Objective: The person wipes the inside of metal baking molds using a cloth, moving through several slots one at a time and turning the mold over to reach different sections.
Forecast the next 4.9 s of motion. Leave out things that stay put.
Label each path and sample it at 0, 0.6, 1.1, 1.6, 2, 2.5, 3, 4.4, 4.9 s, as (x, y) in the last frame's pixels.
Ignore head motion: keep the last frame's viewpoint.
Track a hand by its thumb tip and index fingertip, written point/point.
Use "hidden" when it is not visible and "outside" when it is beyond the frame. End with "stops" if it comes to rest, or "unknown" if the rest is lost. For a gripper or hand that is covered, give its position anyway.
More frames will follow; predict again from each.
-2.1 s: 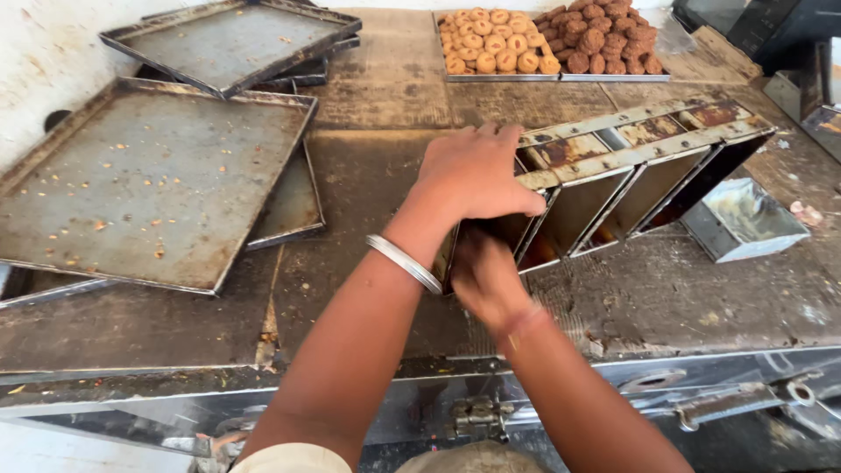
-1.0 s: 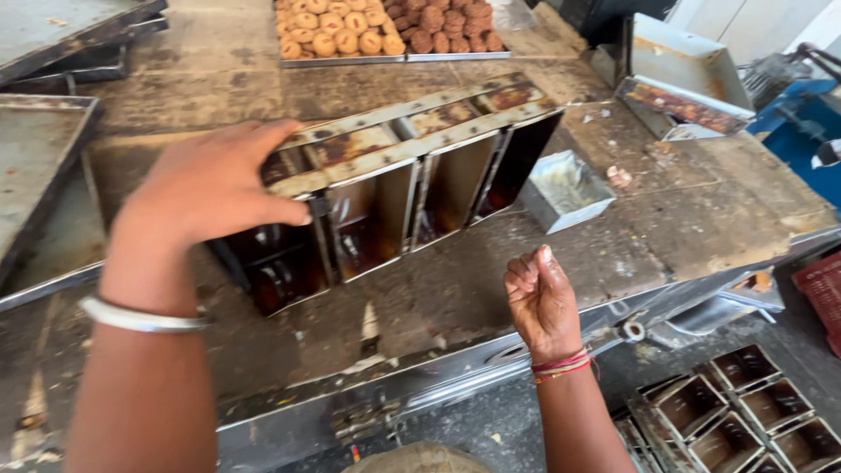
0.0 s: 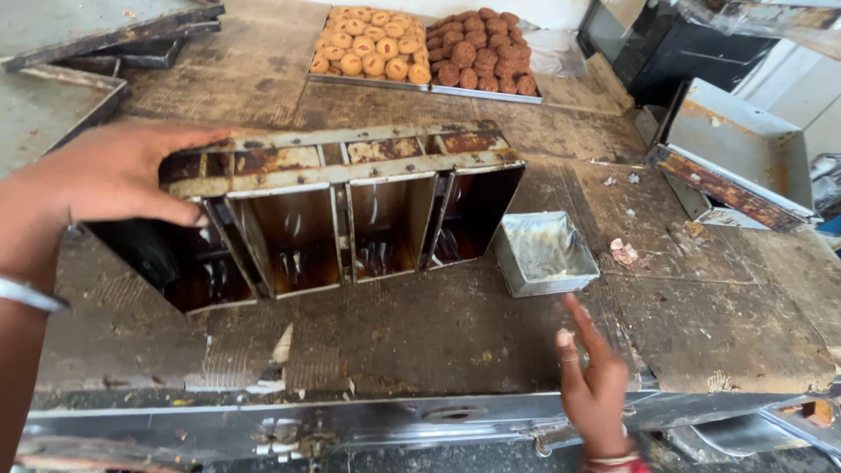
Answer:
left hand: (202, 227)/(227, 123) (288, 211)/(293, 85) (370, 178)/(331, 119) (368, 193)/(330, 134) (361, 181)/(326, 122) (353, 168)/(318, 121) (350, 178)/(309, 141) (359, 169)/(322, 114) (358, 166)/(319, 113)
right hand: (556, 340)/(557, 307) (468, 389)/(428, 385) (440, 436)/(405, 426) (526, 363)/(521, 351) (544, 297)/(530, 284) (560, 268)/(546, 233) (542, 296)/(521, 233) (529, 287)/(540, 285) (530, 285)/(526, 270)

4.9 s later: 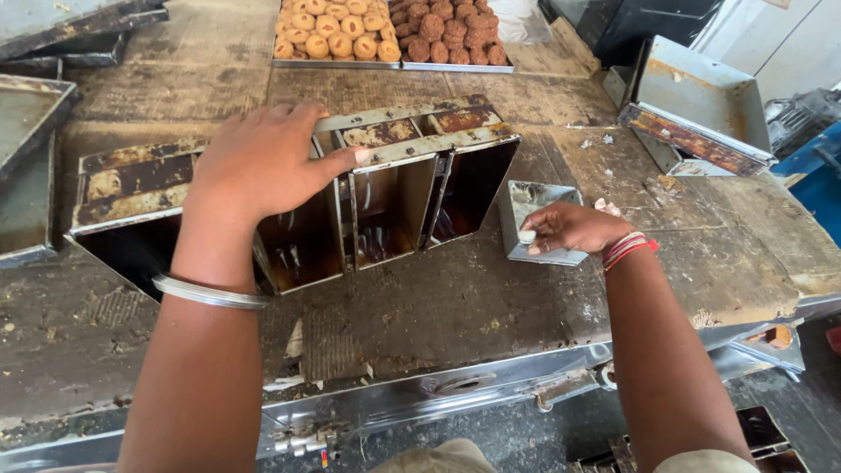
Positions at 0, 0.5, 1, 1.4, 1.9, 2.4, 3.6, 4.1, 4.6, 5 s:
four-slot metal loaf mold: (322, 197) (328, 202) (339, 205) (356, 185) (213, 99) (279, 193) (325, 218) (318, 226) (313, 231) (313, 233)
left hand: (362, 153)/(313, 102) (363, 148)/(325, 75) (183, 258)/(127, 210) (164, 203)/(149, 168) (367, 81)/(364, 40) (476, 150)/(478, 138) (188, 192)/(166, 151) (175, 177)/(179, 174) (179, 186)/(166, 182) (172, 192)/(156, 190)
right hand: (529, 253)/(523, 239) (519, 286)/(519, 301) (490, 247)/(462, 277) (439, 285)/(439, 297) (502, 269)/(483, 316) (520, 280)/(510, 315) (93, 323)/(90, 279) (41, 380)/(75, 307) (30, 410)/(76, 339) (101, 425)/(194, 395)

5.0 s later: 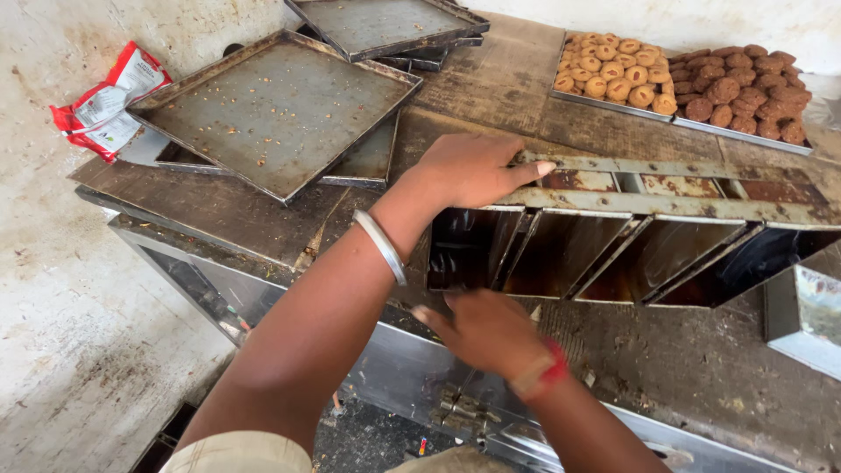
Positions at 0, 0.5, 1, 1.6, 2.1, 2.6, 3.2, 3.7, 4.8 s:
four-slot metal loaf mold: (631, 236) (625, 237) (632, 240) (627, 240) (625, 241) (625, 236) (613, 239) (610, 240) (604, 240)
left hand: (547, 170)/(508, 166) (542, 185)/(515, 160) (541, 187)/(512, 162) (543, 190)/(518, 154) (548, 188)/(521, 146) (549, 206)/(520, 150) (500, 226)/(533, 148) (502, 228)/(532, 151) (503, 225)/(539, 148)
right hand: (420, 311)/(460, 324) (499, 278)/(510, 225) (491, 284)/(529, 219) (486, 294)/(497, 264) (484, 296)/(516, 253) (664, 271)/(650, 247) (602, 284)/(615, 244) (616, 275)/(621, 241) (765, 294)/(744, 266)

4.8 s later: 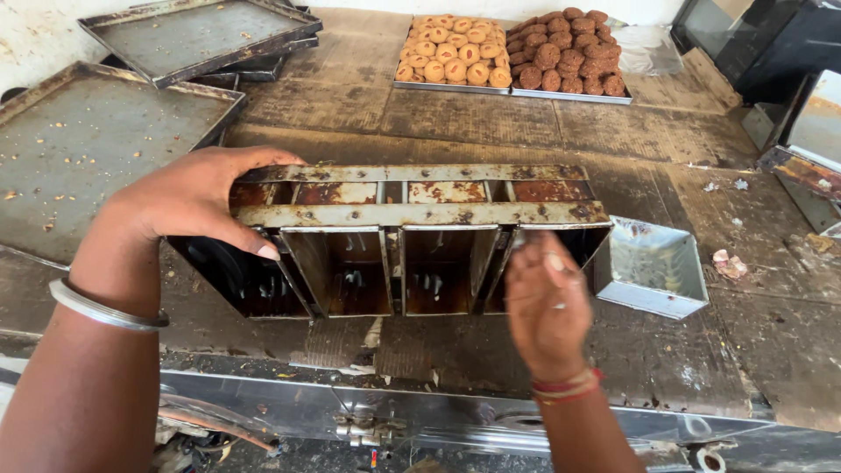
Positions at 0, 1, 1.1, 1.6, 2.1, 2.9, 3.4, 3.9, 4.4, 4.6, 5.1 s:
left hand: (267, 256)/(300, 163) (272, 255)/(305, 162) (278, 259)/(309, 164) (272, 264)/(301, 167) (284, 252)/(303, 153) (291, 255)/(324, 153) (293, 262)/(319, 159) (297, 267)/(322, 159) (281, 264)/(317, 159) (286, 261)/(318, 158) (288, 269)/(319, 160)
right hand: (543, 262)/(524, 239) (469, 270)/(489, 254) (459, 282)/(477, 282) (455, 254)/(485, 269) (492, 297)/(529, 244) (463, 375)/(474, 323) (442, 354)/(466, 350) (653, 311)/(662, 315) (603, 293)/(658, 246) (620, 334)/(658, 291) (680, 335)/(636, 336)

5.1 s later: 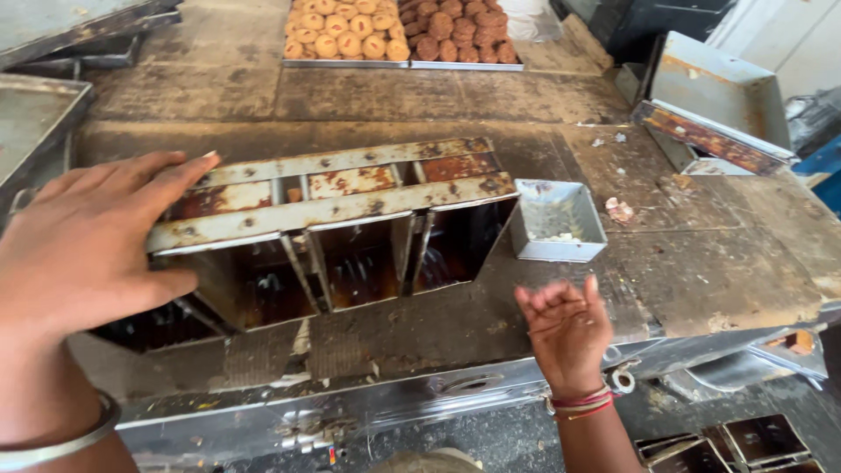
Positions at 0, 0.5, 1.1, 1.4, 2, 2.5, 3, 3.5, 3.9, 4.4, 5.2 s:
four-slot metal loaf mold: (300, 243) (307, 237) (300, 242) (304, 240) (301, 240) (301, 248) (298, 238) (318, 191) (313, 214) (291, 299) (279, 305)
left hand: (184, 287)/(200, 156) (186, 278)/(204, 153) (179, 281)/(200, 160) (184, 275)/(200, 149) (187, 279)/(181, 125) (159, 211)/(119, 132) (225, 163)/(174, 106) (246, 95)/(236, 92) (250, 125)/(238, 112) (225, 224)/(156, 134) (330, 340)/(289, 202)
right hand: (588, 283)/(552, 291) (587, 301)/(539, 280) (506, 226)/(535, 172) (518, 289)/(547, 241) (593, 260)/(571, 242) (563, 291)/(555, 272) (456, 354)/(443, 340) (441, 424)/(431, 412) (511, 432)/(488, 422) (548, 463)/(509, 461) outside

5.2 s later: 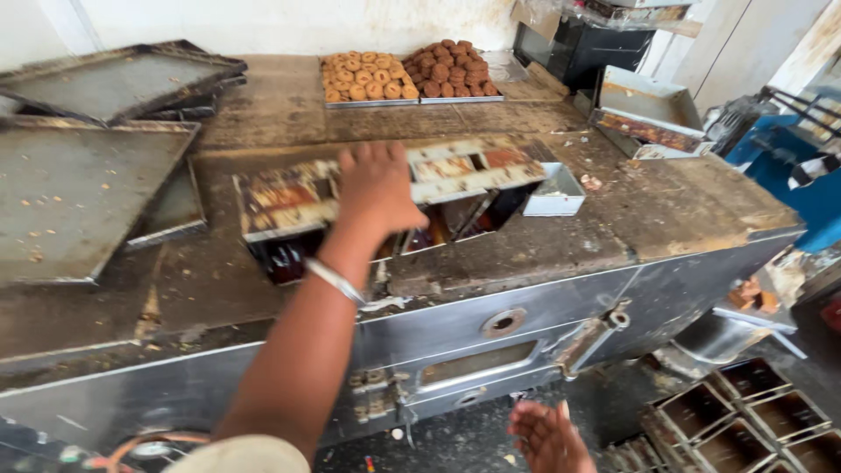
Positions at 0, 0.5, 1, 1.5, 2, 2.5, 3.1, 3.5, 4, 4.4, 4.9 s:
four-slot metal loaf mold: (394, 204) (397, 278) (510, 374) outside (742, 380) (806, 342) outside outside outside outside hidden
left hand: (424, 226)/(396, 144) (393, 326)/(403, 299) (514, 449)/(519, 387) outside/(694, 436) (746, 379)/(702, 358) (801, 332)/(770, 325) outside/(805, 455) (816, 403)/(794, 409) (710, 423)/(691, 416) (590, 457)/(584, 446) outside
right hand: (568, 404)/(523, 407) (509, 389)/(466, 396) outside outside outside outside outside outside outside (718, 430)/(693, 421) (551, 450)/(533, 449)

